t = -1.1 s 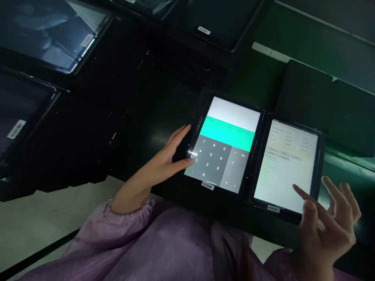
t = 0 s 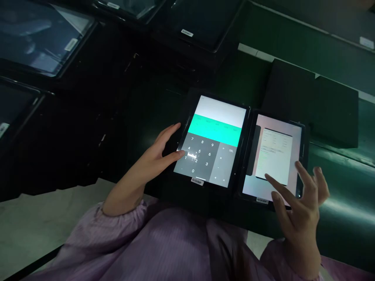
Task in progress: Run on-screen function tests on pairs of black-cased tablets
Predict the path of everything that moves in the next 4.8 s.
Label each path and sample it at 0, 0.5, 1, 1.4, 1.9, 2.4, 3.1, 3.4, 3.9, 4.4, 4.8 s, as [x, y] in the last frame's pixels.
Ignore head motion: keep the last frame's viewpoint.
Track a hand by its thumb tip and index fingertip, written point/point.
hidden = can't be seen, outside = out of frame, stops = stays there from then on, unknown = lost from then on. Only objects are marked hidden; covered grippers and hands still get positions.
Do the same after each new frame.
left hand: [185, 148]/[178, 123] [183, 141]/[178, 122] [184, 140]/[179, 122] [183, 141]/[179, 123] [183, 141]/[179, 123] [185, 142]/[182, 122] [168, 129]/[176, 122] [178, 134]/[180, 121] [194, 140]/[182, 115] [182, 130]/[182, 117] [171, 124]/[174, 118]
right hand: [271, 190]/[266, 180] [289, 189]/[280, 182] [305, 190]/[293, 184] [290, 187]/[281, 183] [293, 188]/[288, 178] [270, 182]/[260, 171] [235, 149]/[230, 140] [234, 149]/[230, 141] [233, 152]/[228, 143] [235, 147]/[230, 140] [290, 154]/[279, 150]

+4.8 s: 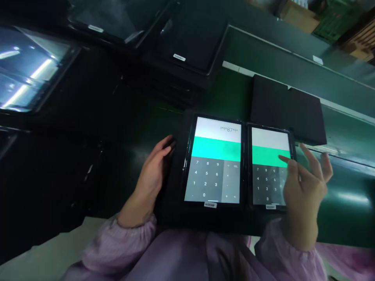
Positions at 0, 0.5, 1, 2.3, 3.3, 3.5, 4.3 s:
left hand: [172, 146]/[171, 138] [163, 141]/[169, 137] [159, 139]/[167, 137] [158, 141]/[165, 138] [194, 130]/[186, 118] unknown
right hand: [284, 162]/[273, 158] [294, 167]/[285, 161] [292, 174]/[281, 167] [295, 164]/[285, 159] [311, 167]/[300, 154] [296, 169]/[291, 153] [294, 176]/[282, 164]

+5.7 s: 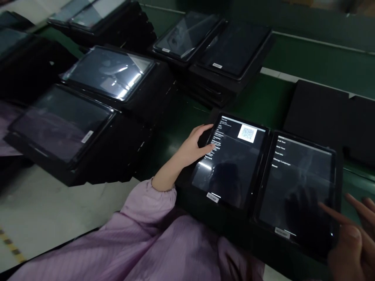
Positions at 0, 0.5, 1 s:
left hand: [215, 144]/[212, 125] [214, 129]/[216, 119] [220, 123]/[218, 115]

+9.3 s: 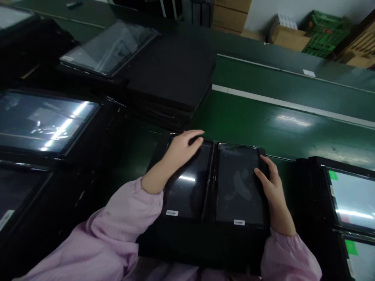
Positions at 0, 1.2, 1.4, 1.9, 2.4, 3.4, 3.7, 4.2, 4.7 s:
black-cased tablet with red wallpaper: [241, 186] [241, 186] [241, 186] [241, 186] [241, 186] [241, 186] [241, 186] [252, 192] hidden
left hand: [200, 139]/[203, 133] [181, 167]/[176, 151] [171, 155]/[176, 148] [167, 169]/[173, 159] [181, 211]/[168, 172] [173, 191]/[171, 172] [171, 190]/[171, 172] [169, 191]/[171, 173] [165, 187]/[173, 175]
right hand: [256, 169]/[260, 158] [285, 201]/[277, 195] [275, 201]/[267, 196] [273, 199]/[273, 178] [260, 216]/[278, 186] [260, 178]/[269, 167] [262, 185]/[269, 172] [282, 211]/[284, 189] unknown

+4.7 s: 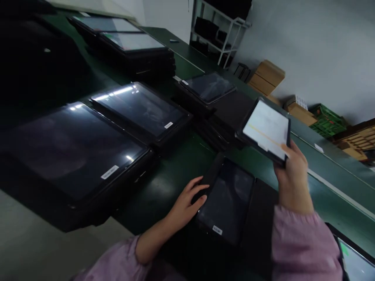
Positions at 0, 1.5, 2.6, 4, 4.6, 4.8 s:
black-cased tablet with red and green test buttons: hidden hidden hidden [129, 145] [246, 258] outside
left hand: [205, 194]/[209, 186] [212, 203]/[214, 188] [212, 199]/[215, 187] [149, 169]/[143, 176] outside/[207, 279] outside

